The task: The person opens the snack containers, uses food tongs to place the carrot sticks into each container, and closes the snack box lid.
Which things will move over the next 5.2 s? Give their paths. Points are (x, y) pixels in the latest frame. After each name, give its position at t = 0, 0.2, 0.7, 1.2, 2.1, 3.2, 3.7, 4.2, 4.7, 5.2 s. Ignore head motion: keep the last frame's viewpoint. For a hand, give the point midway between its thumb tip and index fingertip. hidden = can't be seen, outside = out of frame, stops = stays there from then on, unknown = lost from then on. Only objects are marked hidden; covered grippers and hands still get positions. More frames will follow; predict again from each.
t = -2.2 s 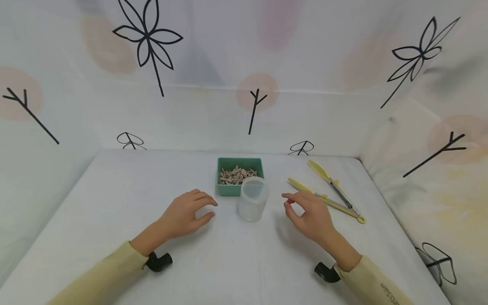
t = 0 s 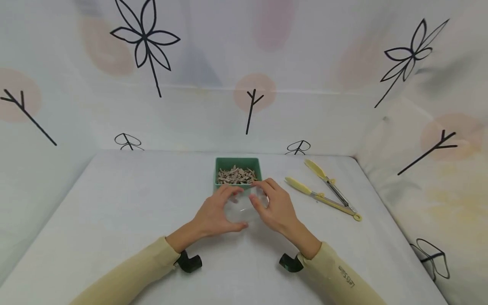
clear plastic container: (242, 208) (243, 207) (238, 207) (238, 208) (239, 208) (237, 209) (236, 207) (224, 207) (217, 208) (217, 209)
clear round lid: (258, 199) (259, 199) (255, 201) (255, 203) (257, 205) (260, 207) (269, 209) (278, 213) stops
left hand: (252, 209) (254, 209) (250, 209) (249, 210) (248, 210) (246, 208) (241, 206) (231, 206) (225, 208) (225, 205)
right hand: (257, 191) (258, 193) (259, 192) (261, 203) (262, 202) (266, 202) (276, 205) (281, 211) (281, 213) (295, 201)

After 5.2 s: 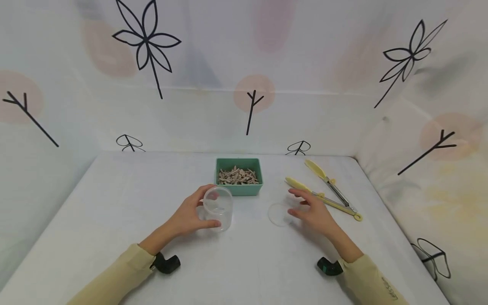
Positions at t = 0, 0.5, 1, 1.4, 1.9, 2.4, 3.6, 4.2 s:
yellow-tipped metal tongs: (326, 191) (326, 191) (323, 189) (323, 189) (325, 181) (310, 177) (268, 173) (268, 173)
right hand: (296, 201) (327, 186) (327, 188) (329, 185) (330, 181) (313, 177) (269, 174) (268, 177)

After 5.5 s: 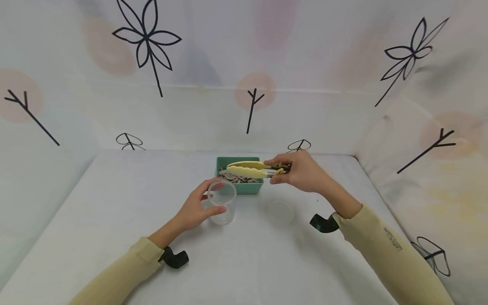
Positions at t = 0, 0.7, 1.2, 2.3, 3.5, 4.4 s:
yellow-tipped metal tongs: (269, 170) (261, 187) (269, 175) (265, 169) (274, 162) (274, 154)
bunch of small brownish sticks: (225, 171) (218, 194) hidden hidden hidden hidden
right hand: (274, 175) (263, 193) (270, 177) (269, 172) (276, 166) (275, 159)

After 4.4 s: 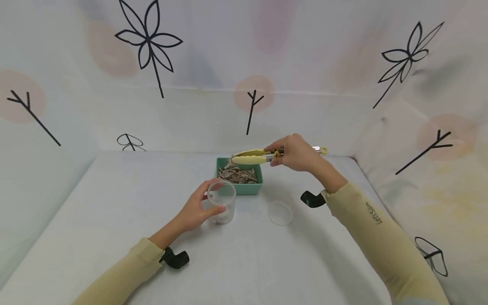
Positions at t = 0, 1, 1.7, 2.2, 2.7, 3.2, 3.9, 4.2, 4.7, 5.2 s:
yellow-tipped metal tongs: (273, 155) (263, 171) (261, 173) (274, 162) (273, 166) (265, 168) (270, 165) (272, 162) (272, 156) (261, 176)
bunch of small brownish sticks: (232, 161) (219, 185) hidden hidden hidden hidden hidden hidden hidden hidden
bunch of small brownish sticks: hidden hidden hidden hidden hidden hidden (236, 171) (236, 163) (234, 158) (219, 177)
right hand: (275, 159) (266, 177) (263, 179) (276, 165) (276, 169) (269, 173) (272, 169) (274, 165) (273, 160) (264, 179)

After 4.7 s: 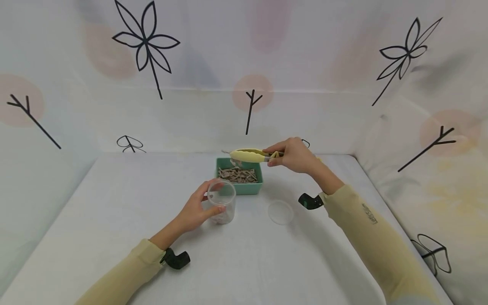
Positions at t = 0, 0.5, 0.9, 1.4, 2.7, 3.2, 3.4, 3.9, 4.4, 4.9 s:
yellow-tipped metal tongs: (271, 156) (260, 175) (263, 182) (262, 182) (263, 167) (257, 168) (256, 169) (260, 169) (265, 163) (266, 159)
bunch of small brownish sticks: (233, 158) (218, 177) (220, 187) hidden hidden hidden hidden hidden hidden hidden
bunch of small brownish sticks: hidden hidden hidden hidden hidden hidden hidden (230, 174) (233, 167) (233, 159)
right hand: (272, 159) (263, 178) (264, 186) (264, 186) (266, 169) (258, 171) (258, 173) (262, 171) (267, 166) (269, 161)

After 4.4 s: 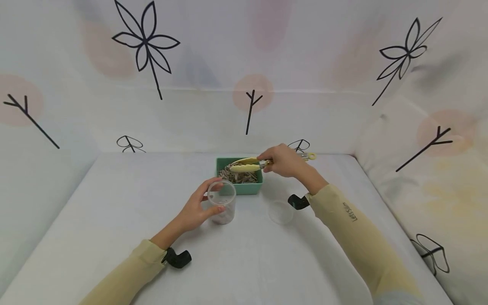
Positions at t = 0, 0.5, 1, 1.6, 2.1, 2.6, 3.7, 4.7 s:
yellow-tipped metal tongs: (265, 164) (266, 159) (266, 154) (262, 166) (254, 171) (248, 174) (267, 159) (263, 168)
bunch of small brownish sticks: (233, 167) (233, 159) (231, 156) (223, 173) (220, 185) (217, 190) hidden hidden
right hand: (267, 166) (269, 161) (269, 156) (264, 169) (256, 177) (251, 180) (269, 162) (266, 171)

